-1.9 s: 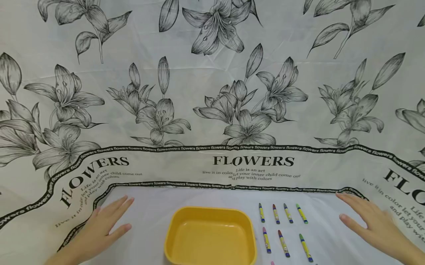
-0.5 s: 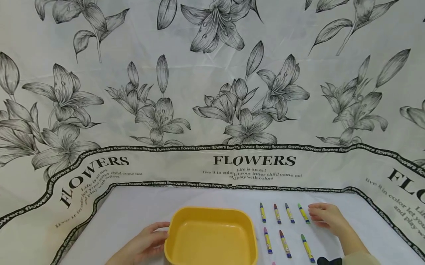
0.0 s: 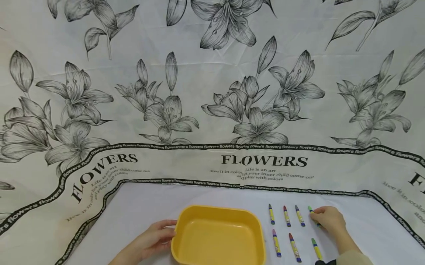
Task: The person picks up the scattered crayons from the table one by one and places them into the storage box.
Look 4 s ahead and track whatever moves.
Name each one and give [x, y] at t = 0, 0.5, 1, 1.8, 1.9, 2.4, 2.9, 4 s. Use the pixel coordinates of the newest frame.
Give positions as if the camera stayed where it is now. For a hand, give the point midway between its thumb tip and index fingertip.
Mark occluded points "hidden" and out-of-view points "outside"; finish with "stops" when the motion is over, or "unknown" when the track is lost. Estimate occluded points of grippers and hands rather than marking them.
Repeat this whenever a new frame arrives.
light green crayon: [314, 216] [314, 215] [298, 201] [243, 203] [236, 205] [209, 234] [200, 245] [200, 245]
right hand: [319, 214] [318, 211] [302, 199] [247, 200] [240, 203] [214, 229] [209, 239] [273, 193]

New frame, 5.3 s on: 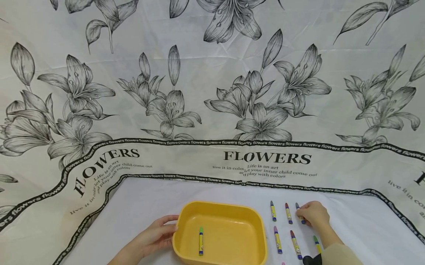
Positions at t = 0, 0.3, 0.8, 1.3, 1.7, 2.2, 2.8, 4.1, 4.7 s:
gray-blue crayon: [300, 213] [300, 210] [286, 201] [255, 212] [233, 222] [213, 240] [206, 245] stops
reddish-brown crayon: [289, 213] [289, 213] [289, 213] [289, 213] [289, 213] [289, 213] [289, 213] [289, 213] [281, 207]
right hand: [305, 213] [305, 207] [289, 198] [258, 207] [236, 218] [217, 236] [218, 231] [295, 212] [286, 205]

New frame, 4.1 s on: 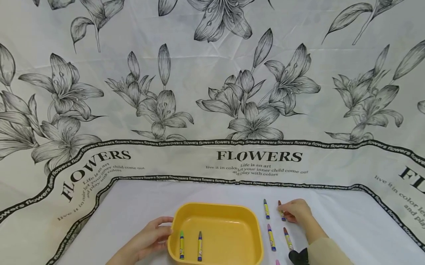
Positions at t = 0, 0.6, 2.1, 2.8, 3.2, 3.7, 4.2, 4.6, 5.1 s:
reddish-brown crayon: [282, 211] [274, 205] [205, 247] stops
dark teal crayon: [266, 209] [266, 209] [266, 209] [266, 209] [266, 209] [266, 209] [267, 209] [261, 205] [253, 198]
right hand: [287, 209] [279, 203] [232, 226] [262, 201] [272, 202] [276, 206] [272, 209] [268, 205] [257, 197]

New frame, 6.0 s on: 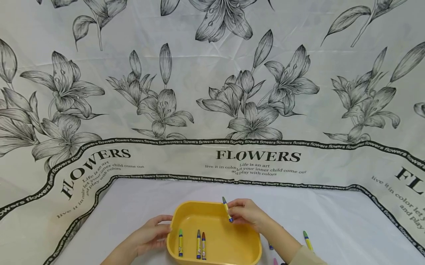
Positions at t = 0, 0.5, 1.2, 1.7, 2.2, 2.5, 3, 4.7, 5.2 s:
dark teal crayon: [227, 210] [218, 231] [208, 246] stops
right hand: [233, 209] [224, 232] [219, 240] [225, 220] [247, 203] [255, 200] [275, 200] unknown

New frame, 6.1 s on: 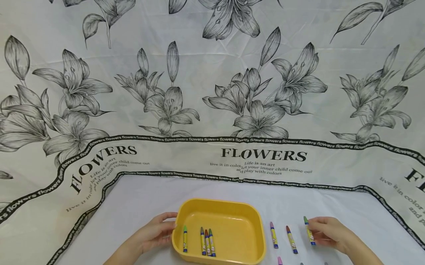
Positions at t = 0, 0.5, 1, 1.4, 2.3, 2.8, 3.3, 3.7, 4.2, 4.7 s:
green crayon: [309, 230] [277, 213] [242, 215] [221, 230] [195, 243] stops
right hand: [311, 224] [278, 206] [245, 209] [224, 224] [209, 233] [225, 213] [264, 203] [286, 215] [298, 231] [293, 231]

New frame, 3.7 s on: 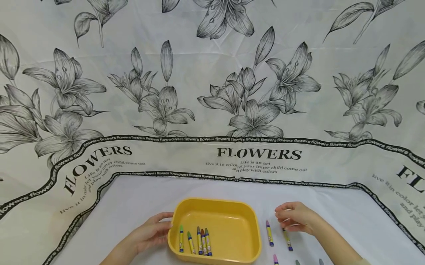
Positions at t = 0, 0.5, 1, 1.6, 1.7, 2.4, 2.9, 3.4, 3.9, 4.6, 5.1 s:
dark red crayon: [287, 238] [287, 238] [285, 233] [275, 208] [271, 207] [233, 214] [221, 232] [212, 241] stops
right hand: [281, 213] [293, 228] [288, 229] [277, 205] [273, 203] [238, 210] [225, 228] [221, 230] [226, 211] [255, 197] [271, 210]

